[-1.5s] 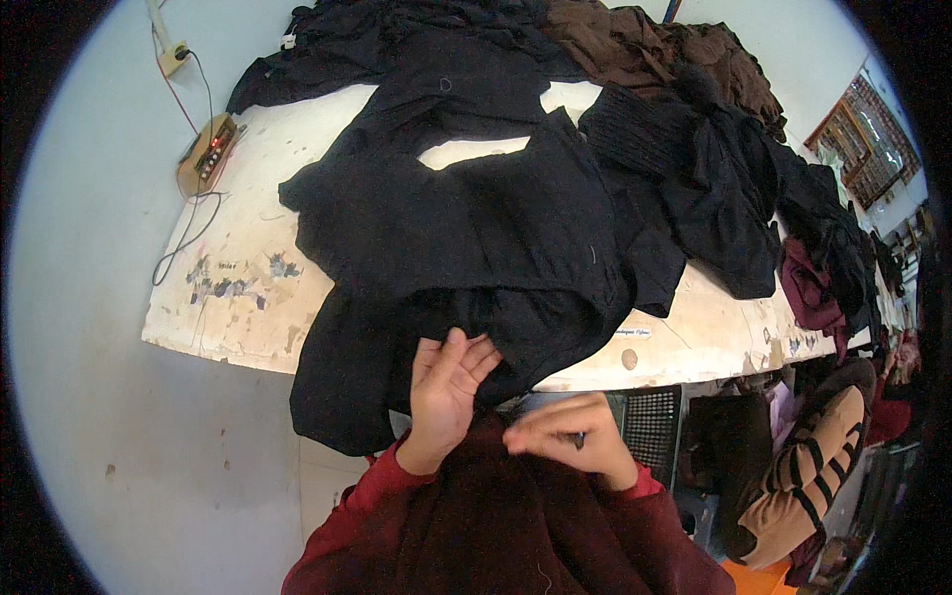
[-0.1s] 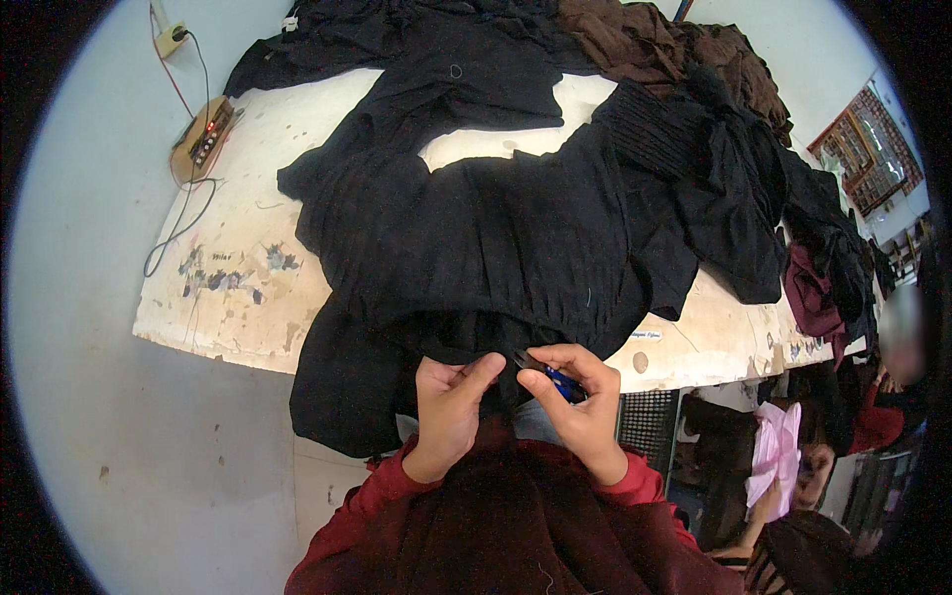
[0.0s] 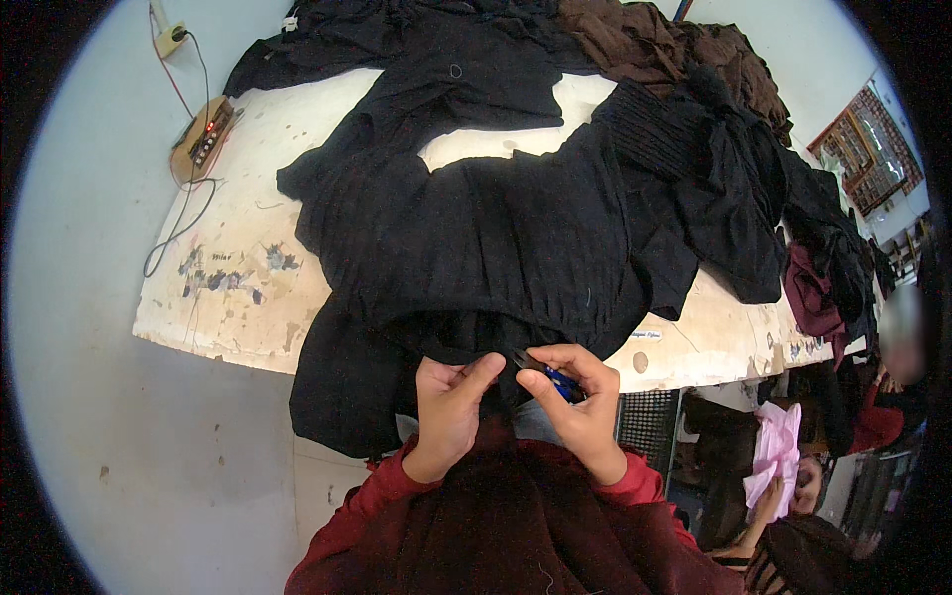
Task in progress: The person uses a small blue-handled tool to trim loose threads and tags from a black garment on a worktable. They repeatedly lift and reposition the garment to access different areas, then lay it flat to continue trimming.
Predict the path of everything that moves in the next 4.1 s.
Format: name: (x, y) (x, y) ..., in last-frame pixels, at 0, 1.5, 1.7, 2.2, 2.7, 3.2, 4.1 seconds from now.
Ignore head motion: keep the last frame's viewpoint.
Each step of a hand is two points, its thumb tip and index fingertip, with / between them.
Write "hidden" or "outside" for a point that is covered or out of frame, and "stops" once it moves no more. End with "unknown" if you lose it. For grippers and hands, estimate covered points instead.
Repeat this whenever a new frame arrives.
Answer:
black garment with white tag: (461, 268) (500, 250) (499, 249) (501, 249) (507, 249) (515, 250) (510, 265)
blue-handled thread snips: (550, 376) (639, 324) (618, 313) (650, 340) (632, 345) (639, 371) (632, 390)
left hand: (492, 357)/(491, 342) (547, 315)/(556, 304) (547, 314)/(556, 304) (545, 311)/(554, 301) (545, 310)/(556, 303) (558, 342)/(582, 336) (549, 344)/(567, 348)
right hand: (519, 373)/(530, 352) (612, 358)/(608, 302) (597, 340)/(597, 304) (627, 365)/(626, 327) (609, 363)/(610, 336) (588, 378)/(611, 318) (603, 396)/(618, 374)

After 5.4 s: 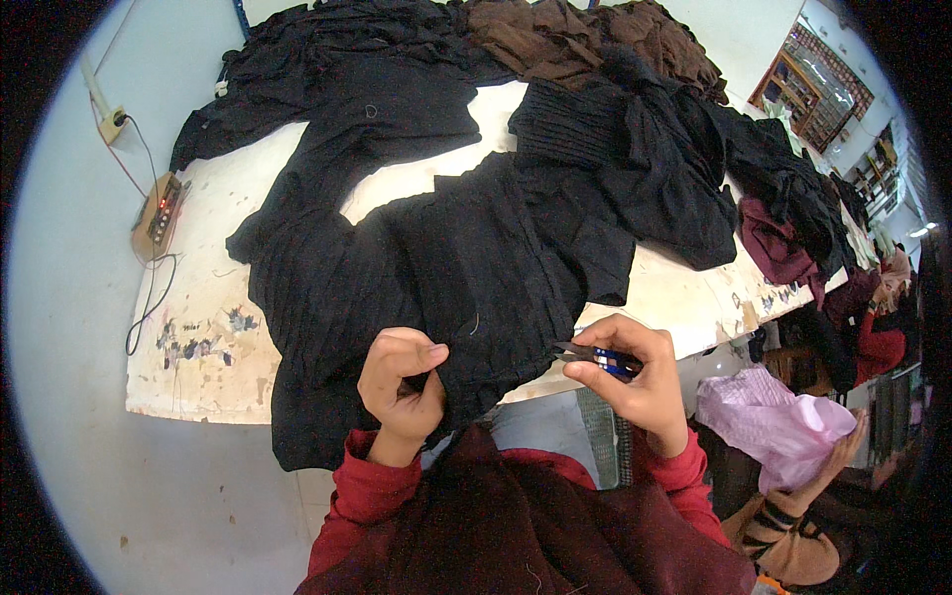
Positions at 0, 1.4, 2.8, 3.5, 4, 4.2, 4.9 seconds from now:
black garment with white tag: (424, 290) (398, 300) (384, 318) (389, 305) (392, 307) (389, 309) (398, 306)
blue-handled thread snips: (598, 358) (591, 263) (453, 335) (518, 348) (543, 236) (533, 277) (578, 335)
left hand: (428, 357)/(440, 351) (312, 300)/(315, 298) (365, 277)/(370, 285) (416, 343)/(393, 277) (396, 333)/(412, 314) (392, 331)/(411, 314) (372, 326)/(404, 303)
right hand: (566, 368)/(581, 347) (559, 264)/(552, 251) (444, 326)/(414, 299) (456, 332)/(446, 288) (499, 247)/(491, 276) (493, 298)/(488, 282) (503, 361)/(509, 357)

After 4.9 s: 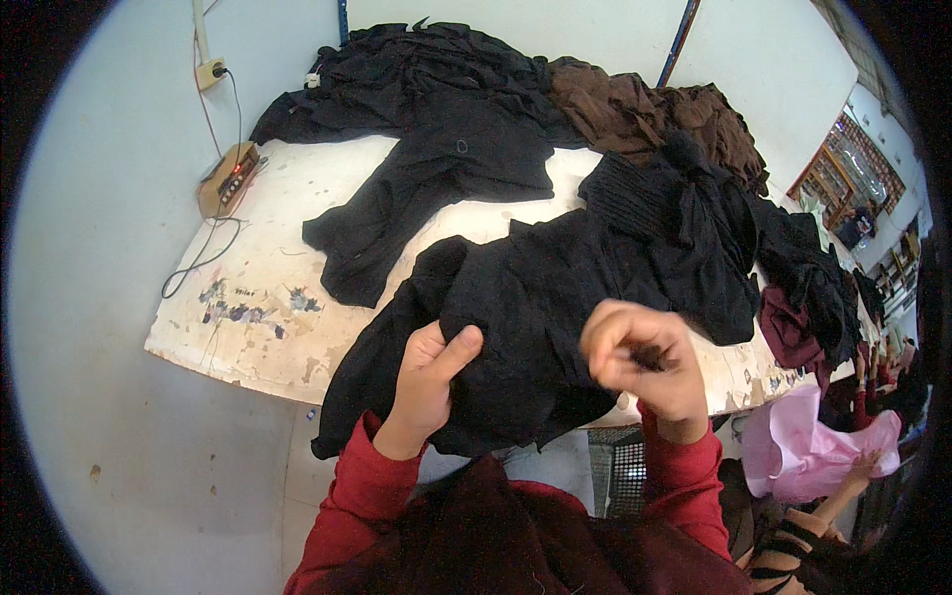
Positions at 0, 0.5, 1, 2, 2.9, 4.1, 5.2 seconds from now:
black garment with white tag: (498, 315) (495, 312) (489, 314) (503, 321) (501, 323) (488, 325) (480, 309)
blue-handled thread snips: (649, 357) (588, 371) (551, 354) (660, 315) (640, 357) (582, 342) (621, 353)
left hand: (474, 327)/(501, 315) (468, 328)/(497, 310) (468, 324)/(504, 309) (435, 314)/(459, 287) (509, 372)/(511, 329) (420, 381)/(451, 314) (451, 349)/(453, 329)
right hand: (590, 369)/(594, 367) (530, 370)/(525, 332) (535, 371)/(533, 336) (627, 318)/(639, 280) (588, 372)/(593, 321) (540, 340)/(535, 321) (584, 347)/(590, 326)

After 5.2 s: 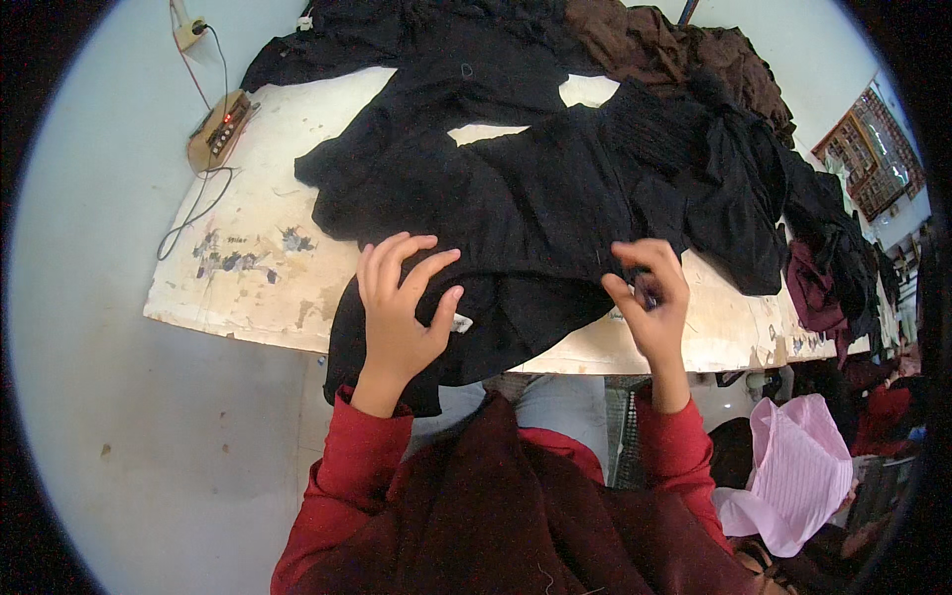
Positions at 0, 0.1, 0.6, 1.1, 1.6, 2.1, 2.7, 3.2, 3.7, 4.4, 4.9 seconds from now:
black garment with white tag: (483, 238) (486, 239) (480, 242) (473, 245) (472, 251) (471, 251) (472, 260) stops
blue-handled thread snips: (644, 292) (626, 330) (616, 314) (502, 371) (560, 378) (563, 386) (556, 386) (577, 357) (542, 429) (529, 358) (532, 358)
left hand: (452, 283)/(453, 261) (453, 288)/(459, 272) (472, 336)/(461, 291) (423, 363)/(408, 347) (450, 356)/(435, 326) (460, 362)/(455, 327) (468, 367)/(456, 330) (462, 366)/(451, 320) (473, 373)/(453, 349) stops
right hand: (602, 283)/(610, 260) (579, 315)/(575, 295) (587, 306)/(582, 300) (507, 365)/(483, 338) (527, 364)/(518, 341) (501, 395)/(505, 379) (505, 378)/(501, 345) (546, 389)/(553, 332) (512, 421)/(503, 401) (531, 371)/(531, 345) (526, 368)/(532, 348)

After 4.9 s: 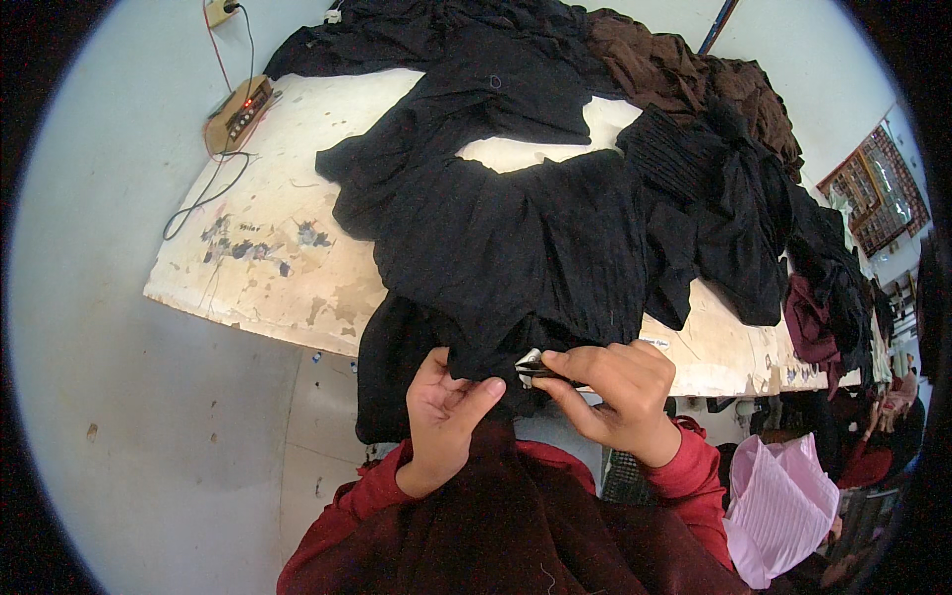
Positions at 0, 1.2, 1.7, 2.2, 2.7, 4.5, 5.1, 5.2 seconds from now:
blue-handled thread snips: (550, 372) (570, 351) (566, 380) (594, 367) (581, 419) (695, 337) (567, 392) (567, 392)
left hand: (493, 387)/(474, 353) (486, 362)/(447, 317) (496, 365)/(458, 315) (497, 369)/(461, 318) (492, 369)/(461, 318) (466, 375)/(436, 327) (451, 405)/(438, 354) (451, 406)/(438, 354)
right hand: (543, 382)/(552, 362) (526, 353)/(538, 348) (552, 396)/(564, 365) (566, 384)/(576, 348) (533, 407)/(530, 387) (662, 332)/(659, 321) (546, 402)/(554, 378) (546, 401)/(554, 378)

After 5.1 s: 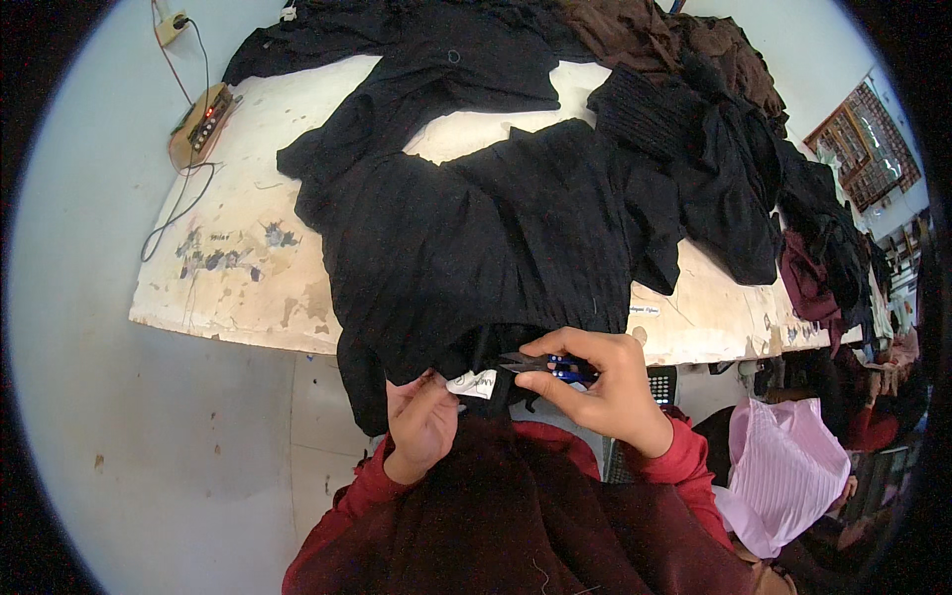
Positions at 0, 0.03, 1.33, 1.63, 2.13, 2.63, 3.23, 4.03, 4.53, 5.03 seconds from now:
blue-handled thread snips: (550, 366) (551, 366) (546, 348) (577, 344) (558, 343) (556, 369) (563, 363) (618, 324) (592, 415) (531, 336)
left hand: (431, 390)/(411, 338) (431, 390)/(411, 338) (482, 361)/(471, 328) (479, 363)/(449, 310) (470, 352)/(469, 299) (481, 357)/(463, 308) (482, 358)/(467, 310) (484, 359)/(466, 313) (454, 357)/(450, 313) (401, 334)/(432, 311)
right hand: (528, 379)/(536, 352) (528, 378)/(535, 352) (505, 364)/(524, 353) (528, 355)/(536, 349) (517, 346)/(525, 340) (555, 386)/(556, 354) (556, 376)/(560, 349) (577, 356)/(579, 303) (533, 412)/(530, 392) (475, 354)/(465, 311)

